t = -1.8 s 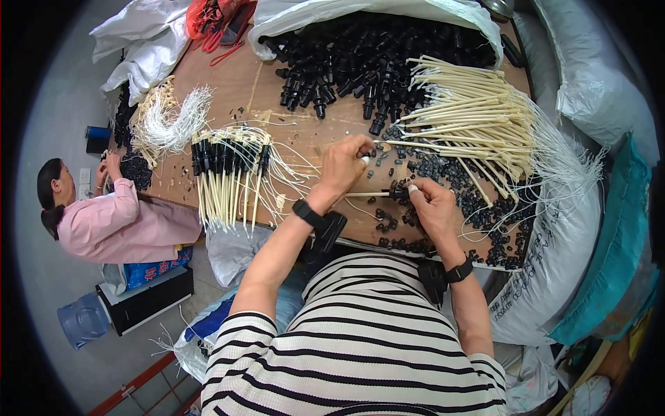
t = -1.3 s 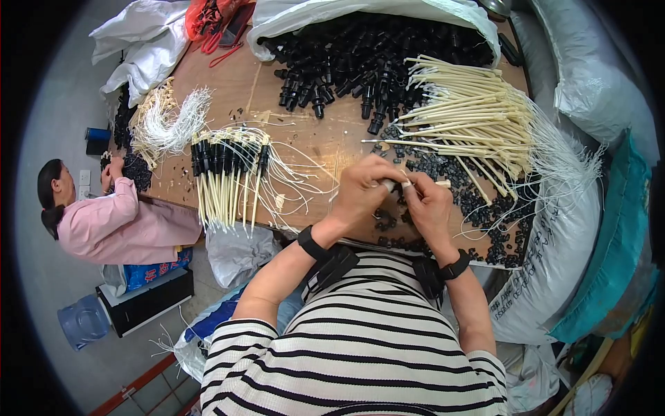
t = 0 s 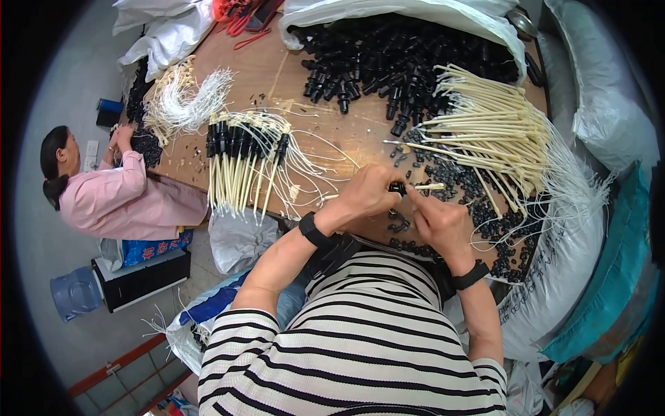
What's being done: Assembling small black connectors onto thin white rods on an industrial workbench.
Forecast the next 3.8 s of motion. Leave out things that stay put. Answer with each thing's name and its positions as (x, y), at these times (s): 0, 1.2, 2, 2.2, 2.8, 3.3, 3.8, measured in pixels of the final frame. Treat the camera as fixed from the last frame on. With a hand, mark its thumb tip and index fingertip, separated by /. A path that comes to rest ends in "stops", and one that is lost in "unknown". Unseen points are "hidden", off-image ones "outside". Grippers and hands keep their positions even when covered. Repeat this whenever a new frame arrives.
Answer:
cream rod with white string: (389, 191) (274, 174) stops
black plastic connector: (397, 188) (285, 148) stops
cream rod with white string: (451, 153) (451, 161) (398, 187) (368, 164) (380, 181) (381, 180) (388, 196)
black plastic connector: (399, 125) (395, 133) (414, 192) (375, 158) (397, 179) (395, 184) hidden
left hand: (394, 194)/(401, 185) (390, 128)/(400, 124) (405, 193)/(417, 187) (380, 167)/(383, 165) (386, 184)/(405, 174) (392, 188)/(412, 173) (392, 195)/(397, 192)
right hand: (416, 204)/(410, 186) (474, 172)/(475, 164) (443, 192)/(443, 185) (432, 203)/(435, 196) (419, 188)/(418, 181) (414, 194)/(415, 183) (404, 204)/(402, 194)

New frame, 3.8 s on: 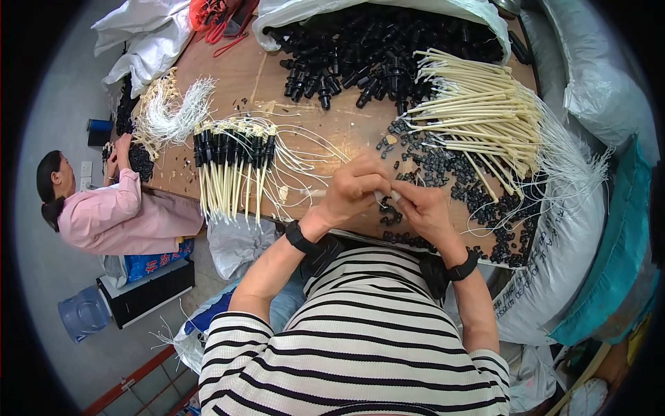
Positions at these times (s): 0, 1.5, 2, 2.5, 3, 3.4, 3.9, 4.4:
cream rod with white string: (376, 190) (372, 190) (335, 186) (261, 179) stops
black plastic connector: hidden (408, 188) (390, 181) (329, 164) (271, 151) stops
cream rod with white string: hidden hidden hidden hidden (451, 155) (413, 164) (404, 170) (374, 165)
black plastic connector: (324, 97) (324, 97) (324, 97) (324, 97) (339, 120) (352, 140) (365, 149) (380, 163)
left hand: (381, 188)/(385, 185) (397, 191)/(413, 170) (378, 188)/(389, 172) (308, 135)/(308, 109) (339, 125)/(338, 104) (351, 145)/(361, 120) (360, 149)/(371, 144) (381, 168)/(384, 156)
right hand: (394, 197)/(391, 187) (429, 175)/(421, 169) (394, 186)/(399, 175) (391, 189)/(391, 169) (469, 172)/(470, 169) (434, 185)/(427, 168) (431, 188)/(422, 171) (434, 188)/(437, 185)

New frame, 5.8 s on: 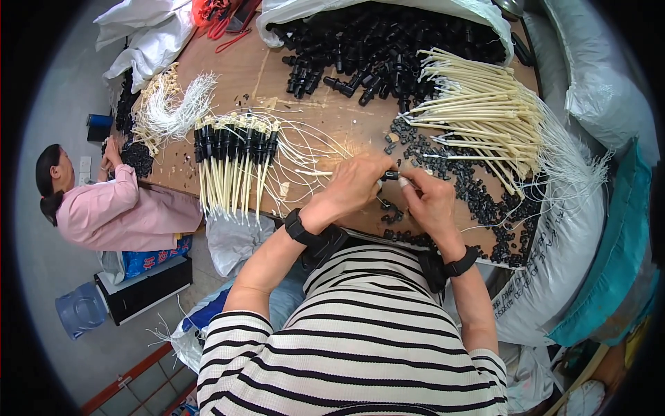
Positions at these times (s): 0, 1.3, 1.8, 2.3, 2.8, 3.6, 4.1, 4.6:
cream rod with white string: (364, 175) (379, 195) (389, 189) (391, 187) (398, 176) (359, 183) (319, 165) hidden
black plastic connector: (389, 176) (401, 193) (402, 188) (404, 182) (405, 177) (397, 183) (327, 159) hidden
left hand: (376, 181)/(391, 167) (341, 162)/(342, 147) (402, 186)/(416, 172) (397, 186)/(416, 182) (398, 179)/(406, 170) (384, 187)/(396, 171) (325, 163)/(330, 152) (331, 106)/(342, 82)
right hand: (406, 182)/(403, 172) (413, 184)/(410, 181) (413, 181)/(411, 178) (410, 179)/(407, 177) (411, 181)/(410, 171) (406, 192)/(407, 176) (368, 167)/(367, 145) (450, 161)/(452, 155)

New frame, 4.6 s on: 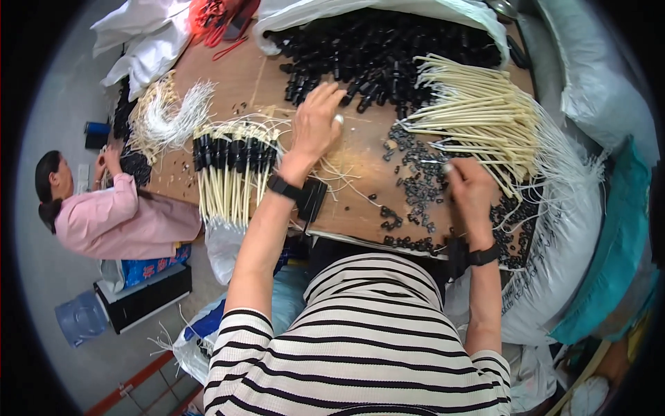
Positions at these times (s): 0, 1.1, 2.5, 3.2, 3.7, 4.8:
cream rod with white string: (472, 163) (441, 194) (389, 170) (379, 188) (386, 197) (409, 185)
black plastic connector: (337, 96) hidden (388, 172) (393, 188) hidden (409, 183)
left hand: (332, 114)/(343, 90) (406, 196)/(432, 191) (393, 187)/(401, 175) (379, 192)/(398, 178) (383, 198)/(394, 195) (401, 187)/(411, 175)
right hand: (450, 167)/(451, 161) (436, 191)/(433, 168) (411, 203)/(410, 188) (408, 196)/(405, 186) (401, 203)/(397, 191) (417, 185)/(418, 178)

